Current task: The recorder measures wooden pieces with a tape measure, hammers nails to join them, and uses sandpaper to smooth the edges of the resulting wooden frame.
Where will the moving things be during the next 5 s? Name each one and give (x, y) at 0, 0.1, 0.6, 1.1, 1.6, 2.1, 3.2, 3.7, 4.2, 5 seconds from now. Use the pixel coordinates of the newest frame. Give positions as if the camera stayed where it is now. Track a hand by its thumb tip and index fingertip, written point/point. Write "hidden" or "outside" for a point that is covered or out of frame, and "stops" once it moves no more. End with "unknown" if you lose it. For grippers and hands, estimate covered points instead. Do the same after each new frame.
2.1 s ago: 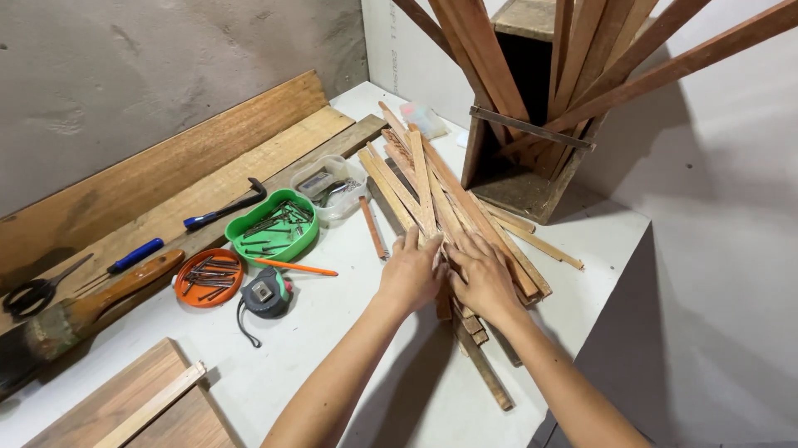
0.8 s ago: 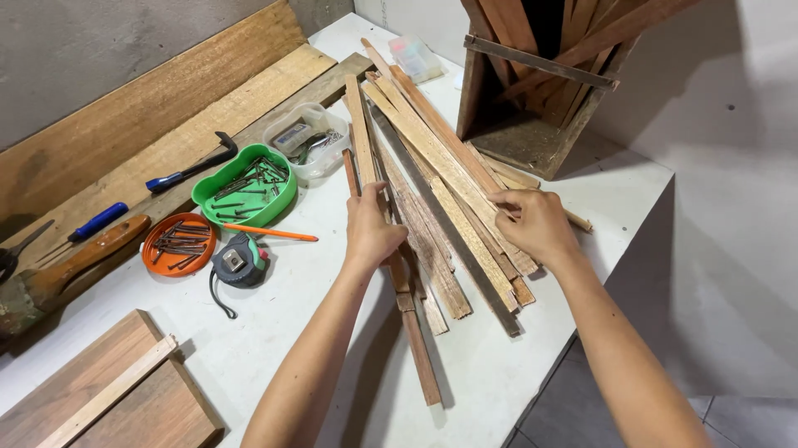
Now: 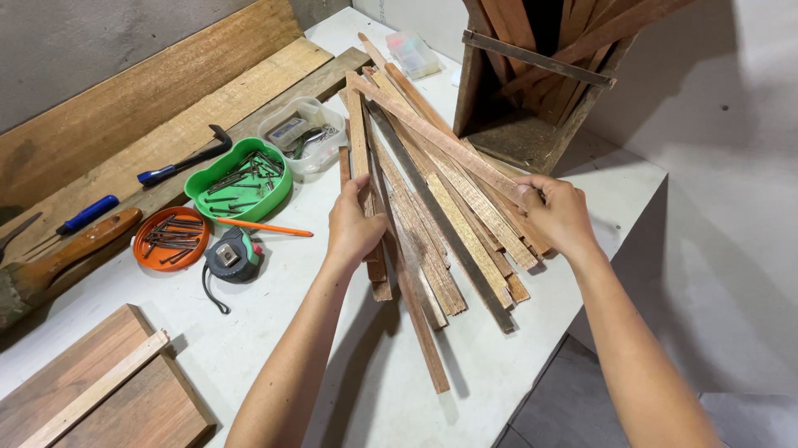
short flat wooden strip: hidden hidden (426, 255) (426, 255) (426, 255) (431, 255) (257, 338) outside outside outside
bunch of long wooden slats: (451, 199) (451, 199) (441, 187) (442, 188) (437, 191) (443, 186) (355, 266) (355, 266) hidden hidden
long thin wooden stick: hidden hidden (399, 228) (386, 221) (371, 218) (378, 224) (378, 224) (378, 224) hidden hidden
left hand: (381, 217)/(365, 177) (385, 214)/(364, 175) (398, 225)/(378, 201) (392, 245)/(372, 208) (416, 256)/(396, 217) (420, 250)/(434, 240) (281, 327)/(280, 314) outside outside outside
right hand: (524, 193)/(517, 188) (523, 192)/(516, 185) (455, 265)/(468, 218) (482, 245)/(470, 216) (437, 274)/(450, 226) (459, 260)/(446, 236) (301, 328)/(286, 307) outside outside outside

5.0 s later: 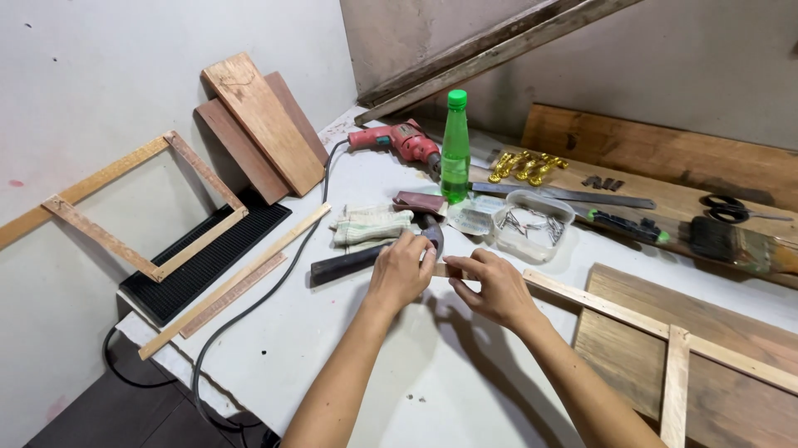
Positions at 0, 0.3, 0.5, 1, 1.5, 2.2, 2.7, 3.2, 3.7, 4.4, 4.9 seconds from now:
short flat wooden strip: (439, 269) (433, 240) (432, 240) (432, 261) (401, 299) (389, 287) (401, 284) (430, 287) (436, 283) (467, 281) (504, 294)
folded maroon sandpaper: (418, 200) (428, 205) (425, 205) (409, 204) (408, 283) (405, 275) (412, 272) (384, 264) (450, 278) (479, 276) (488, 272)
left hand: (431, 251)/(427, 248) (416, 220)/(422, 198) (416, 222)/(421, 205) (406, 226)/(395, 205) (409, 319)/(423, 283) (406, 305)/(416, 277) (415, 303)/(424, 276) (387, 289)/(396, 262) (449, 308)/(467, 284) (478, 307)/(497, 283) (497, 306)/(510, 283)
right hand: (455, 280)/(448, 262) (456, 255)/(448, 238) (455, 252)/(449, 236) (448, 272)/(449, 259) (424, 313)/(424, 297) (420, 304)/(422, 294) (431, 302)/(432, 288) (459, 306)/(463, 294) (466, 307)/(472, 301) (498, 305)/(505, 302) (530, 316)/(532, 297)

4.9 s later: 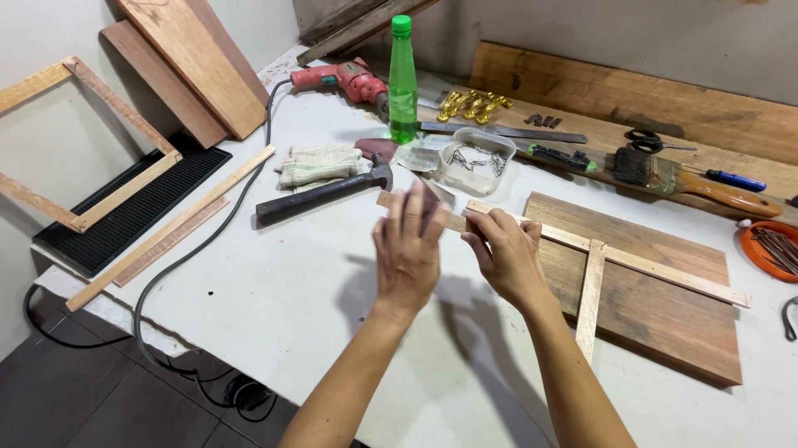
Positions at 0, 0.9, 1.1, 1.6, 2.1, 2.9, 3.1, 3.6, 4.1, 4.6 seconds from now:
short flat wooden strip: (439, 217) (510, 229) (520, 236) (545, 235) (581, 245) (731, 269) (734, 280) (723, 306) (737, 330) (770, 343)
folded maroon sandpaper: (428, 202) (512, 221) (470, 210) (537, 225) (600, 225) (703, 264) (712, 276) (755, 311) (765, 321) outside
left hand: (433, 229)/(444, 205) (511, 245)/(525, 230) (469, 234)/(484, 215) (534, 250)/(554, 232) (594, 259)/(604, 213) (700, 285)/(678, 247) (702, 276)/(684, 247) (677, 288)/(682, 278) (711, 325)/(716, 304) (722, 317)/(734, 308)
right hand: (463, 236)/(466, 219) (537, 252)/(540, 236) (552, 259)/(555, 246) (571, 260)/(576, 241) (606, 269)/(616, 252) (670, 291)/(745, 274) (680, 307)/(700, 270) (731, 341)/(753, 302) (744, 334)/(760, 306) outside

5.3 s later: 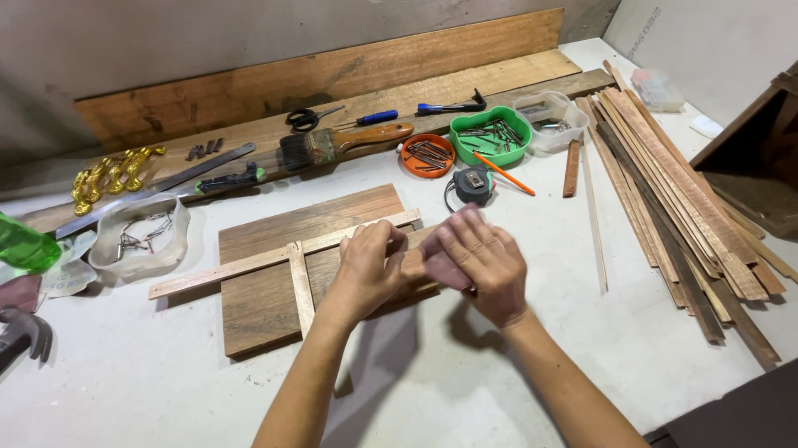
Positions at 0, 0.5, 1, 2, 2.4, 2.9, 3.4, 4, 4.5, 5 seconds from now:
short flat wooden strip: (424, 239) (460, 236) (493, 227) (522, 225) (537, 230) (562, 240) (563, 240) (589, 241) (609, 250) (639, 260)
folded maroon sandpaper: (450, 251) (508, 236) (500, 238) (580, 232) (540, 241) (548, 250) (604, 248) (645, 251) (647, 261) (641, 265)
left hand: (401, 255)/(398, 244) (416, 257)/(421, 233) (454, 246)/(465, 226) (469, 243)/(462, 243) (494, 246)/(493, 239) (511, 248)/(510, 239) (509, 251)/(514, 245) (532, 251)/(539, 240) (566, 254)/(569, 243) (589, 263)/(598, 246)
right hand: (450, 251)/(445, 226) (505, 238)/(496, 217) (496, 245)/(484, 219) (575, 238)/(568, 209) (537, 249)/(527, 222) (541, 257)/(533, 227) (590, 253)/(591, 228) (628, 255)/(629, 231) (638, 263)/(629, 241) (628, 273)/(625, 242)

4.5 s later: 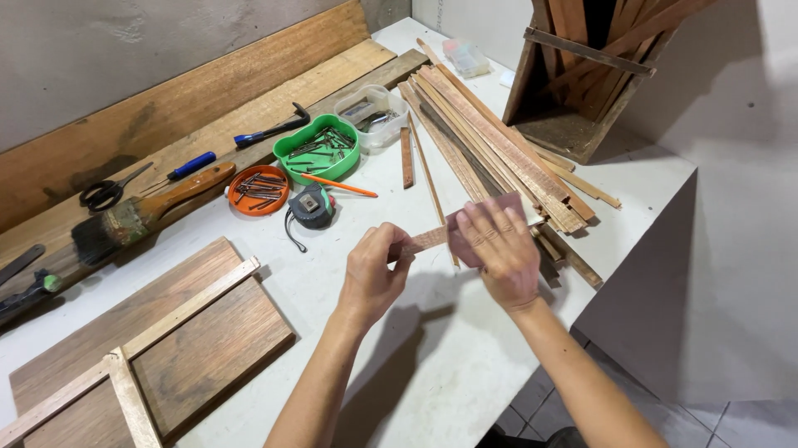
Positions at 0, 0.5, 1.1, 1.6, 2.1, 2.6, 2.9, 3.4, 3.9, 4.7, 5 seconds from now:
short flat wooden strip: (441, 235) (471, 234) (443, 242) (425, 246) (399, 245) (402, 235) (396, 236) (377, 245) (350, 257) (330, 271) (317, 283)
folded maroon sandpaper: (484, 229) (476, 238) (492, 221) (428, 245) (423, 241) (370, 220) (395, 227) (390, 238) (317, 247) (335, 264) (253, 286)
left hand: (408, 253)/(402, 244) (433, 252)/(429, 236) (406, 262)/(410, 207) (394, 268)/(409, 241) (429, 266)/(437, 235) (377, 245)/(373, 218) (397, 254)/(395, 229) (396, 264)/(388, 239) (327, 271)/(317, 247) (339, 291)/(334, 264) (255, 306)/(253, 287)
right hand: (480, 232)/(460, 218) (470, 248)/(452, 223) (474, 228)/(476, 205) (456, 247)/(468, 176) (428, 254)/(474, 181) (425, 251)/(429, 222) (422, 250)/(430, 224) (409, 251)/(424, 239) (378, 266)/(385, 242) (372, 269)/(373, 268) (352, 283)/(367, 278)

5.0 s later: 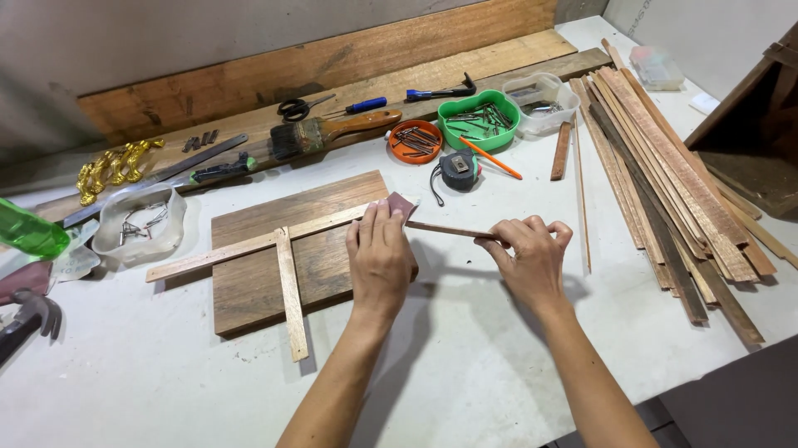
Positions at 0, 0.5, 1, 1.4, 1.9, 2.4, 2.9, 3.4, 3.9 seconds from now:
short flat wooden strip: (445, 230) (445, 231) (415, 232) (402, 235) (393, 237) (381, 241) (354, 253) (343, 256) (330, 263)
folded maroon sandpaper: (395, 212) (425, 225) (442, 225) (356, 224) (392, 229) (396, 232) (286, 244) (323, 244) (334, 255)
left hand: (391, 229)/(394, 213) (423, 241)/(424, 227) (440, 249)/(438, 224) (358, 243)/(356, 228) (386, 252)/(387, 235) (392, 257)/(393, 239) (288, 277)/(283, 251) (322, 266)/(319, 254) (330, 280)/(329, 261)
right hand: (478, 242)/(491, 244) (476, 236)/(476, 229) (454, 248)/(454, 233) (432, 248)/(440, 226) (417, 249)/(423, 227) (415, 254)/(422, 247) (388, 262)/(392, 241) (369, 261)/(370, 254) (366, 266)/(363, 261)

